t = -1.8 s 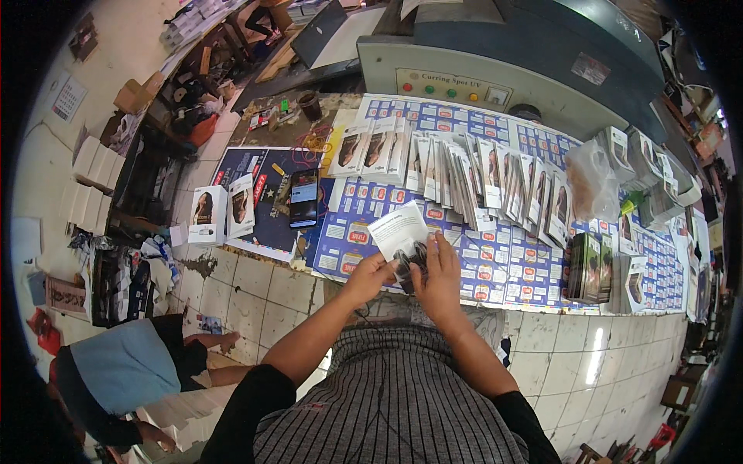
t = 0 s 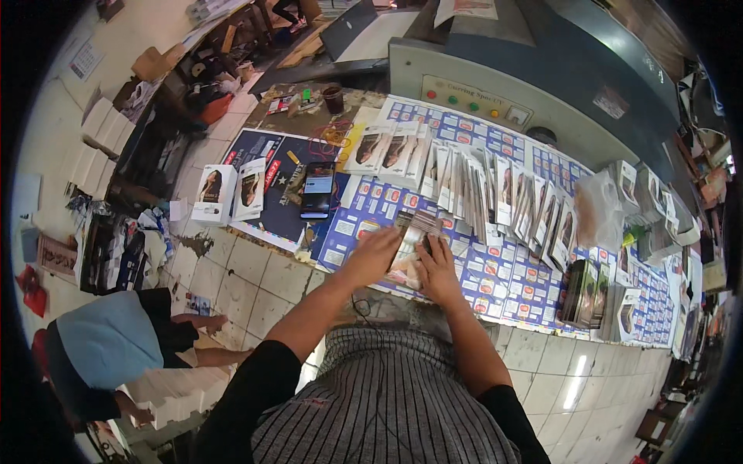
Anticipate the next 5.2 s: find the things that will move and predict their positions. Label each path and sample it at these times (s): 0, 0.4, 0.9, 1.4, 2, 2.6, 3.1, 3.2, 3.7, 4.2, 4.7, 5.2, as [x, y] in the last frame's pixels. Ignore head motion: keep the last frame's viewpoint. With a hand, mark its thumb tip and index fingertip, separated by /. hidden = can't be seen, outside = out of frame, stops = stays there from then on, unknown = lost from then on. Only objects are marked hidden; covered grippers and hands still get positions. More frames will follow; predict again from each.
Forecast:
folded glossy printed card: [412, 249] [404, 249] [404, 247] [405, 248] [404, 246] [404, 249] [404, 249] [404, 249] [404, 249] [404, 249] [403, 244] [480, 187]
left hand: [393, 258]/[400, 236] [379, 250]/[386, 231] [381, 262]/[390, 238] [379, 267]/[390, 238] [379, 268]/[390, 239] [380, 269]/[391, 239] [378, 271]/[392, 243] [378, 271]/[393, 243] [377, 271]/[392, 242] [380, 271]/[393, 244] [383, 269]/[390, 239] [387, 274]/[390, 240]

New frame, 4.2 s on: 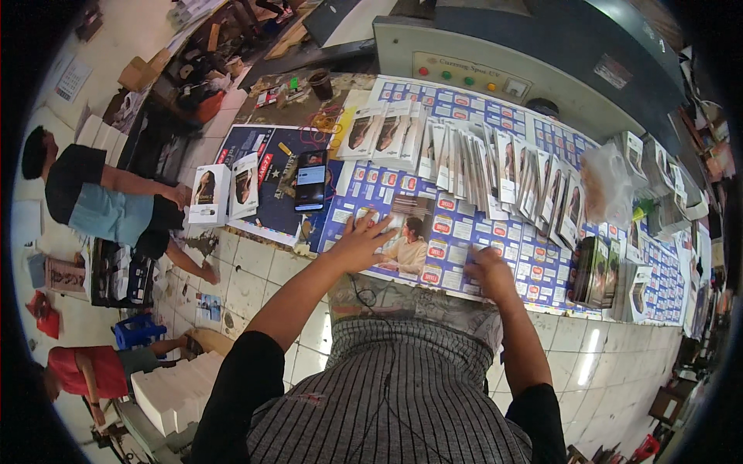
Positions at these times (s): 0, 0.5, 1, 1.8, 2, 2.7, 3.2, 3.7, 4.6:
folded glossy printed card: [406, 234] [404, 230] [481, 166] [476, 166] [479, 167] hidden hidden hidden hidden
folded glossy printed card: hidden hidden hidden hidden hidden [515, 234] [413, 264] [413, 232] [407, 242]
right hand: [466, 266]/[468, 249] [413, 247]/[416, 237] [484, 196]/[487, 170] [479, 195]/[482, 181] [480, 189]/[495, 179] [515, 260]/[521, 251] [430, 265]/[437, 232] [433, 244]/[445, 217] [435, 245]/[441, 234]

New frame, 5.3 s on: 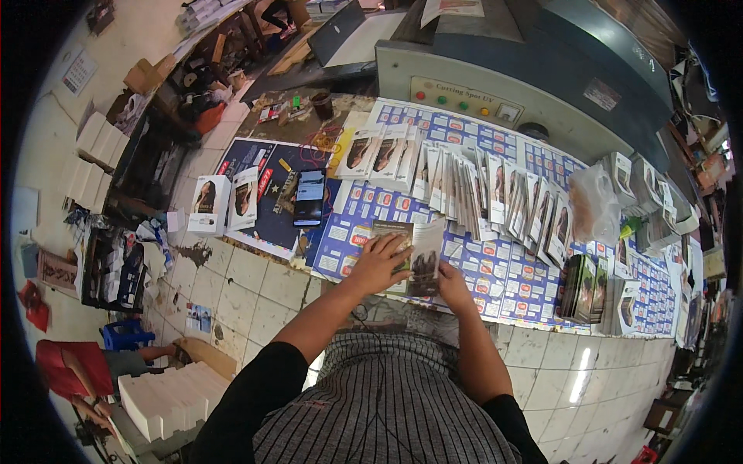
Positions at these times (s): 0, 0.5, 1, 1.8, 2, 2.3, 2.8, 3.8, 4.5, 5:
folded glossy printed card: [410, 258] [393, 256] [391, 257] [390, 258] [391, 257] [392, 257] [391, 257] [391, 257] [389, 258] [395, 249]
left hand: [407, 269]/[411, 245] [374, 256]/[376, 236] [370, 250]/[373, 226] [374, 259]/[376, 235] unknown
right hand: [428, 265]/[426, 255] [397, 265]/[405, 241] [385, 267]/[391, 242] unknown

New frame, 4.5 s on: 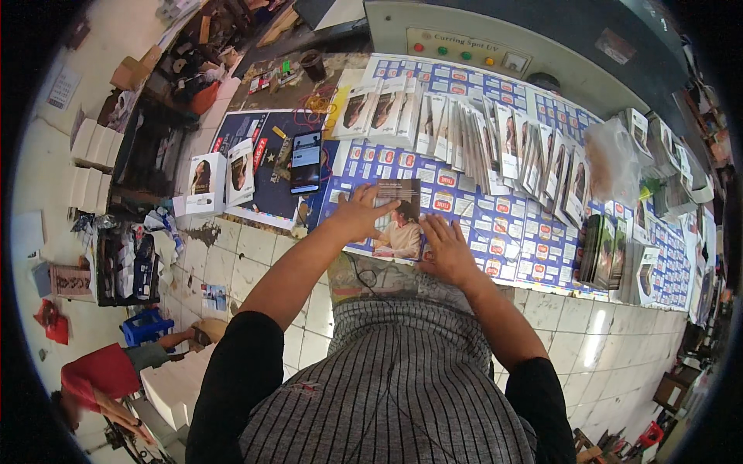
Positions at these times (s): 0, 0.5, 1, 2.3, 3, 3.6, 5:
folded glossy printed card: [397, 219] [402, 209] [424, 213] hidden hidden hidden hidden
folded glossy printed card: hidden hidden hidden [600, 242] [423, 205] [411, 222] [400, 210]
left hand: [377, 237]/[396, 201] [389, 225]/[387, 198] [403, 205]/[414, 211] [374, 210]/[375, 202] [421, 223]/[425, 220] [396, 212]/[413, 214] [394, 224]/[412, 217]
right hand: [418, 265]/[422, 216] [406, 223]/[413, 207] [449, 223]/[455, 210] [590, 250]/[606, 244] [442, 245]/[464, 214] [439, 269]/[432, 231] [431, 228]/[435, 215]

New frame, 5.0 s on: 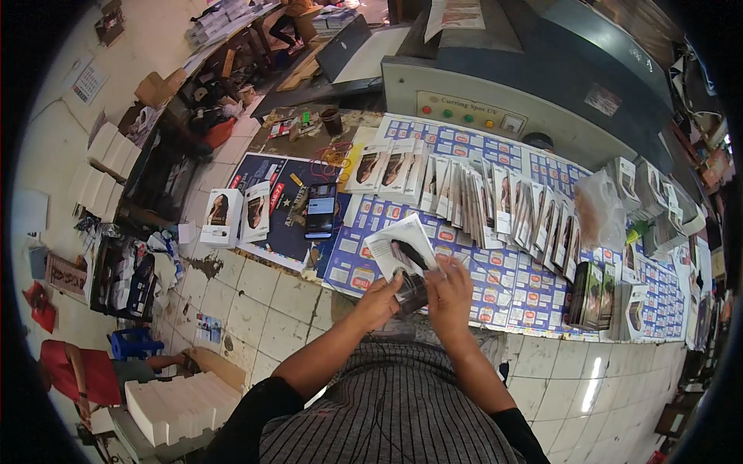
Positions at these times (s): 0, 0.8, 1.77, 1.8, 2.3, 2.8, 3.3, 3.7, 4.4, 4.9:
folded glossy printed card: [404, 260] [413, 270] [420, 269] [419, 269] [410, 266] [401, 267] stops
left hand: [397, 272]/[413, 266] [395, 266]/[393, 259] [419, 283]/[422, 257] [420, 283]/[422, 256] [402, 272]/[405, 247] [380, 265]/[384, 243] [382, 263]/[387, 241] [383, 265]/[388, 242] [384, 277]/[388, 244] unknown
right hand: [431, 276]/[435, 264] [445, 271]/[450, 267] [454, 257]/[440, 258] [449, 258]/[439, 258] [416, 266]/[422, 245] [393, 268]/[402, 243] [398, 267]/[402, 245] [399, 266]/[403, 245] [396, 272]/[403, 244] [394, 273]/[403, 244]

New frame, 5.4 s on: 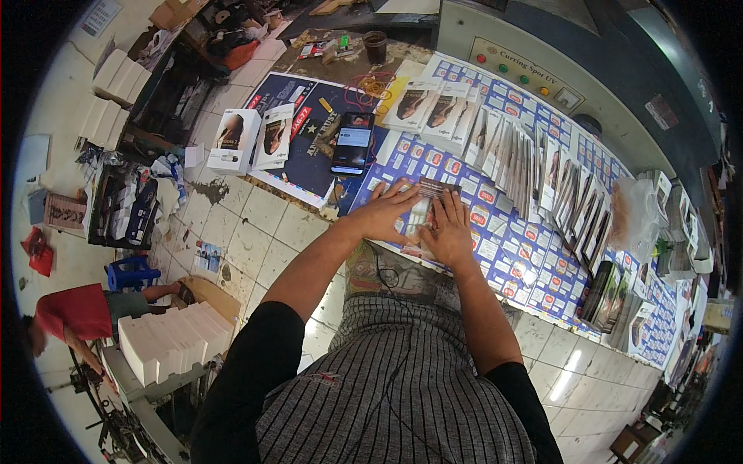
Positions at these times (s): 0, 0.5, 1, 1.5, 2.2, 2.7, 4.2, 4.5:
right hand: [422, 224]/[437, 194] [424, 223]/[440, 192] [429, 214]/[440, 190] [429, 215]/[440, 191] [504, 270]/[524, 255] [466, 247]/[476, 216] [464, 229]/[463, 204] [474, 195]/[476, 174]

